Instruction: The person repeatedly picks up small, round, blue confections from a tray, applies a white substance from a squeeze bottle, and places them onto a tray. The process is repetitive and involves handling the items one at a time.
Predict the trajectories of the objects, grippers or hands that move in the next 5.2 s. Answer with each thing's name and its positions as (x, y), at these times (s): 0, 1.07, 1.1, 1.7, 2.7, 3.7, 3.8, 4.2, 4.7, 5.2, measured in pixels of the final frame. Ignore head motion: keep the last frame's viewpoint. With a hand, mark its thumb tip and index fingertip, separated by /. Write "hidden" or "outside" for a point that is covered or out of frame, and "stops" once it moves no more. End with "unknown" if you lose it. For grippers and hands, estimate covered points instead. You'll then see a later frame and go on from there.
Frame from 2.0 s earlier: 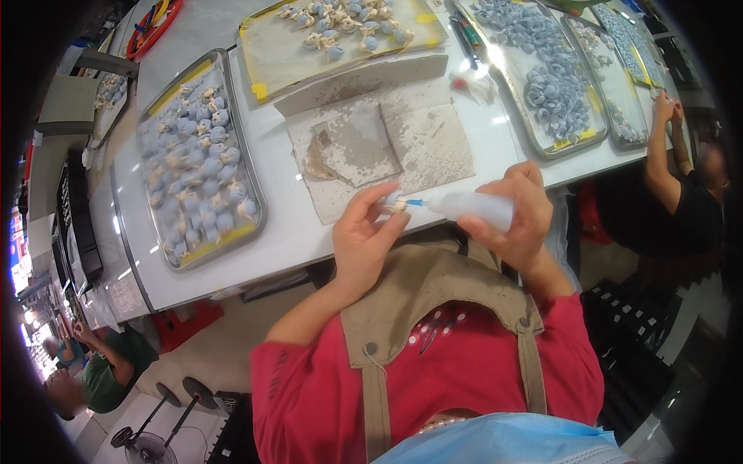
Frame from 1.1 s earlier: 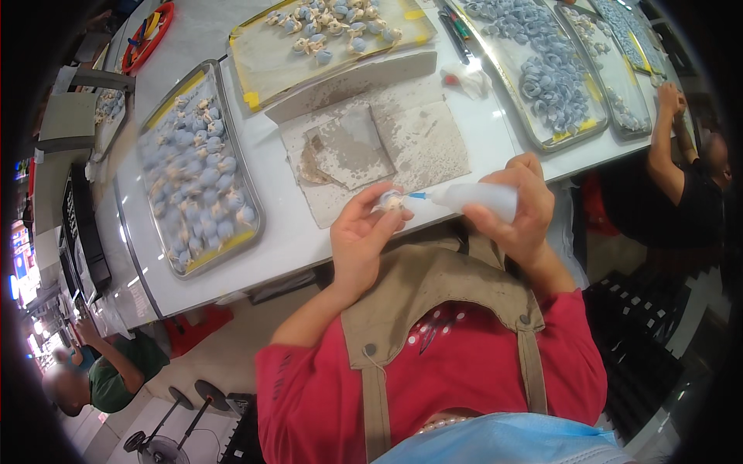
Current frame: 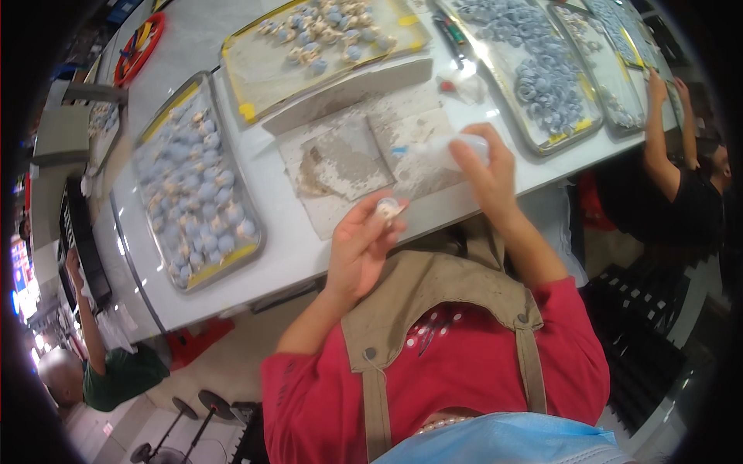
white squeeze bottle with blue nozzle: (448, 150) (426, 119) stops
small blue and cream figurine: (388, 209) (418, 196) (418, 195) (408, 214) (423, 221) (420, 228) (416, 224) (428, 223) (277, 189) hidden
small blue shell piece: hidden (496, 125) (480, 147) (412, 208) (425, 218) (419, 227) (415, 222) (426, 223) (276, 186) hidden
left hand: (373, 216)/(383, 193) (424, 214)/(414, 176) (425, 216)/(415, 177) (413, 226)/(406, 190) (423, 237)/(423, 201) (414, 243)/(418, 213) (412, 241)/(413, 206) (429, 240)/(427, 209) (291, 194)/(275, 177) (269, 74)/(267, 59)
right hand: (450, 149)/(458, 141) (510, 119)/(502, 119) (497, 140)/(488, 141) (428, 221)/(429, 209) (433, 235)/(422, 186) (425, 242)/(406, 205) (427, 237)/(405, 198) (441, 228)/(416, 194) (427, 195)/(412, 174) (448, 175)/(438, 164)

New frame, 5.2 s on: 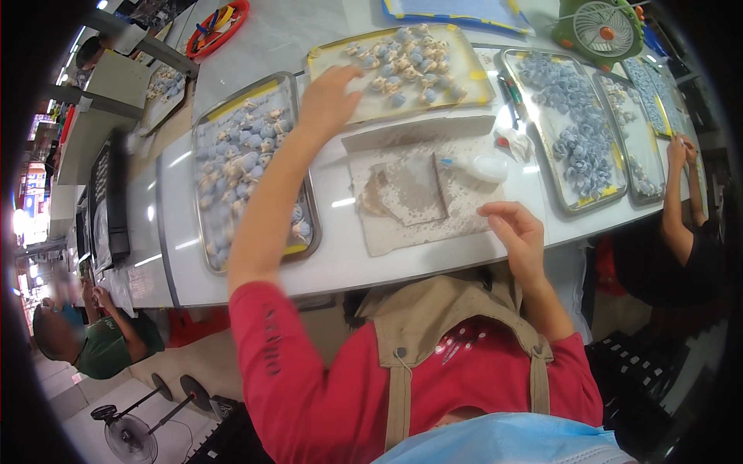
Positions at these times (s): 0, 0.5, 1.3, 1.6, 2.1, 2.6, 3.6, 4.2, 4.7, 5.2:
white squeeze bottle with blue nozzle: (483, 167) (484, 165) (519, 254) (512, 258) (511, 258) (514, 252) (515, 220) (489, 174) stops
small blue and cream figurine: (378, 86) (372, 129) (445, 242) (443, 246) (443, 246) (447, 243) (438, 239) (444, 246) (461, 246) (464, 251)
small blue shell piece: hidden hidden hidden hidden hidden hidden hidden hidden (574, 167) (549, 193)
left hand: (353, 92)/(353, 78) (379, 141)/(374, 118) (451, 254)/(448, 229) (449, 258)/(445, 231) (450, 258)/(446, 233) (452, 254)/(449, 232) (437, 243)/(441, 224) (437, 247)/(449, 230) (461, 252)/(467, 232) (470, 260)/(474, 234)
right hand: (493, 219)/(486, 208) (492, 176)/(500, 156) (508, 259)/(527, 242) (496, 265)/(520, 246) (496, 263)/(519, 245) (500, 257)/(519, 241) (505, 221)/(518, 208) (560, 163)/(561, 155) (563, 168)/(569, 151) (494, 260)/(474, 252)

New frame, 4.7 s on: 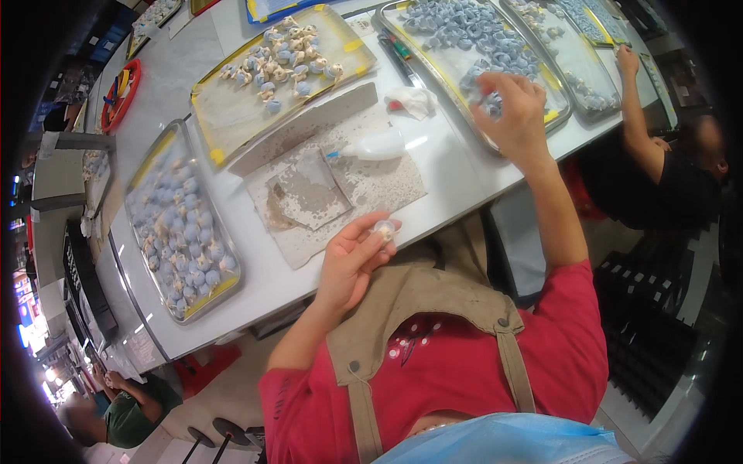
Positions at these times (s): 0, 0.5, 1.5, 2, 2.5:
small blue and cream figurine: (383, 231) (385, 235) (389, 246) (389, 257) (390, 256)
small blue shell piece: (491, 104) (464, 143) (390, 244) (388, 258) (389, 257)
left hand: (379, 239)/(385, 214) (388, 246)/(391, 214) (388, 257)/(386, 227) (387, 269)/(392, 242) (387, 269)/(392, 246)
right hand: (479, 110)/(479, 89) (408, 241)/(377, 242) (398, 259)/(387, 210) (395, 275)/(375, 236) (392, 273)/(373, 243)

